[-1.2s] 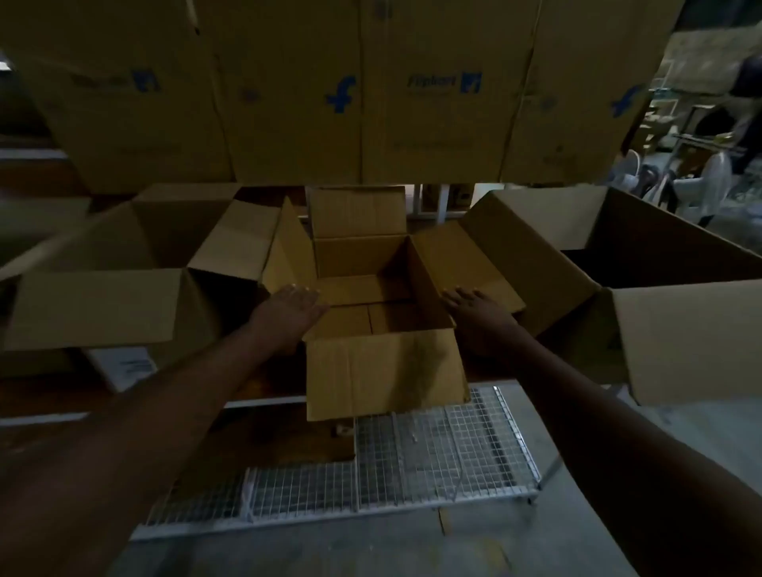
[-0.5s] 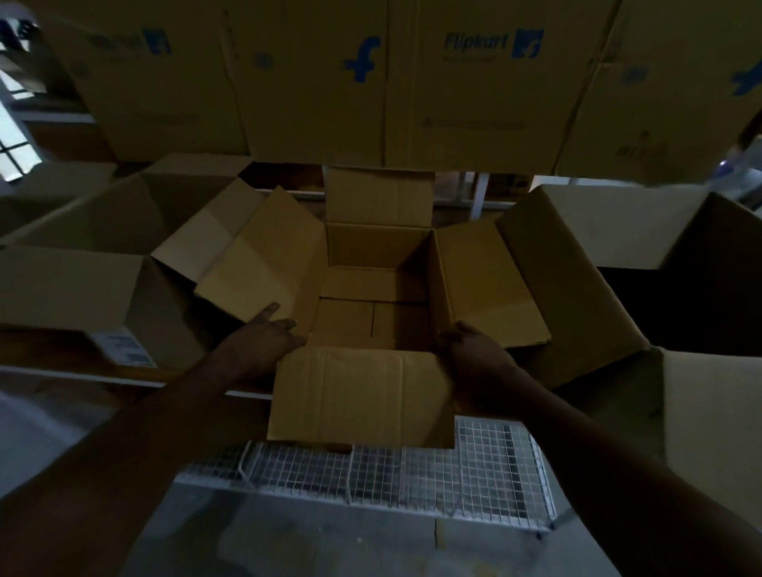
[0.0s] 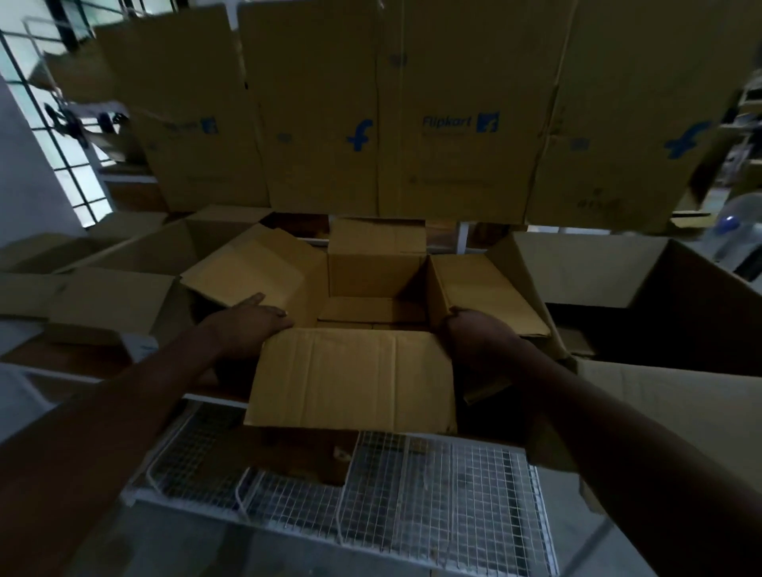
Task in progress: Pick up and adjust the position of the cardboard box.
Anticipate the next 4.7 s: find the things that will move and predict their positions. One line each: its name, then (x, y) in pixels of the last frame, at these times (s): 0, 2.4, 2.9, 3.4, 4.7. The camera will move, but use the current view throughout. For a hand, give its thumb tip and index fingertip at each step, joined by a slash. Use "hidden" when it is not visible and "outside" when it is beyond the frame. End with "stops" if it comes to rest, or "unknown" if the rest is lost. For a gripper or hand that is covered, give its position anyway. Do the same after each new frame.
shallow brown cardboard box: (367, 324) outside outside outside (734, 327)
left hand: (269, 342)/(290, 322) (640, 306)/(645, 286) (620, 287)/(634, 270) (619, 280)/(627, 264) (616, 345)/(581, 332)
right hand: (448, 341)/(438, 334) outside outside outside (715, 354)/(729, 362)

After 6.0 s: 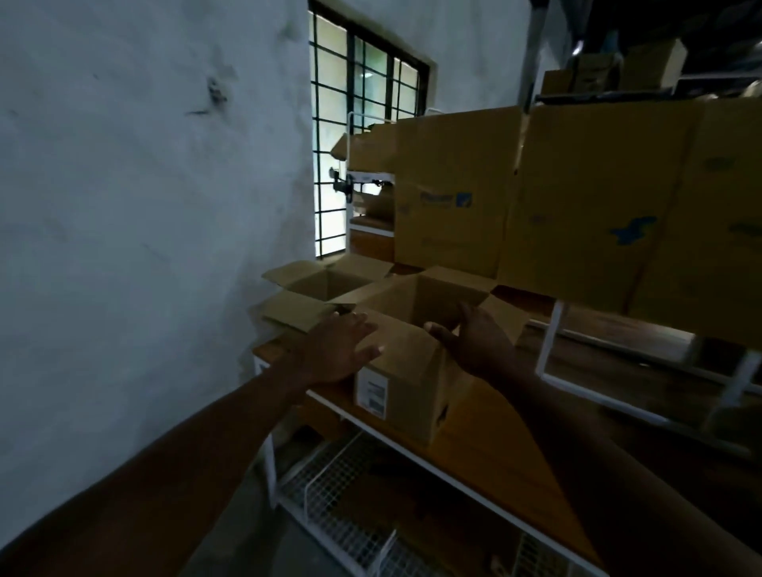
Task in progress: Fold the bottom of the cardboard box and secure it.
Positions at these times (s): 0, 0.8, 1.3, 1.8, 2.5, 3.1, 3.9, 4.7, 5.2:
cardboard box with white label: (417, 351) (412, 326) (398, 323) (400, 307) (594, 199) outside outside outside outside
left hand: (382, 345)/(374, 324) (378, 333)/(386, 307) (384, 328)/(389, 320) (393, 325)/(393, 319) (597, 267)/(582, 257) outside outside outside outside
right hand: (423, 320)/(454, 305) (394, 337)/(408, 333) (398, 335)/(410, 336) (410, 327)/(418, 322) (637, 272)/(662, 263) outside outside outside outside

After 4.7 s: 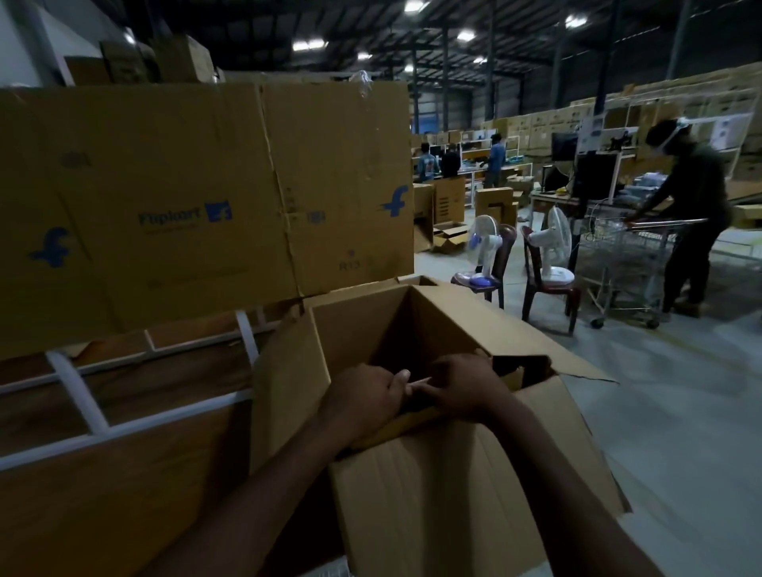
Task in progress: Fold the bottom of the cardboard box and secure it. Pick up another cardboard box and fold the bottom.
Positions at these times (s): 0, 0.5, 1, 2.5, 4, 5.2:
cardboard box with white label: (399, 351) (389, 351) (393, 374) stops
left hand: (406, 370)/(398, 396) (402, 375)/(404, 374) (87, 382)/(58, 319) outside outside outside
right hand: (410, 382)/(431, 391) (408, 381)/(425, 386) (71, 384)/(165, 285) outside outside outside

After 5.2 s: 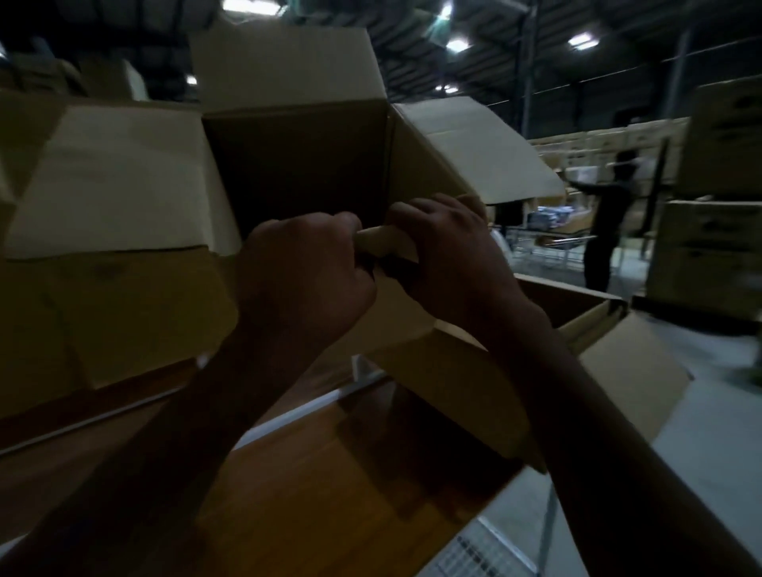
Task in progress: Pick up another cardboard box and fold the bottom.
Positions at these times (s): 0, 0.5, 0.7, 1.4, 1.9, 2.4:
small pale cardboard box: (316, 202) (475, 173) (521, 188) (565, 222) (554, 252) (550, 290)
left hand: (378, 250)/(364, 240) (528, 196)/(512, 190) (570, 196)/(557, 191) (601, 223)/(592, 217) (586, 235)/(578, 219) (584, 267)/(583, 286)
right hand: (382, 262)/(387, 229) (519, 211)/(531, 184) (565, 208)/(575, 181) (601, 230)/(604, 210) (581, 244)/(576, 216) (581, 274)/(568, 273)

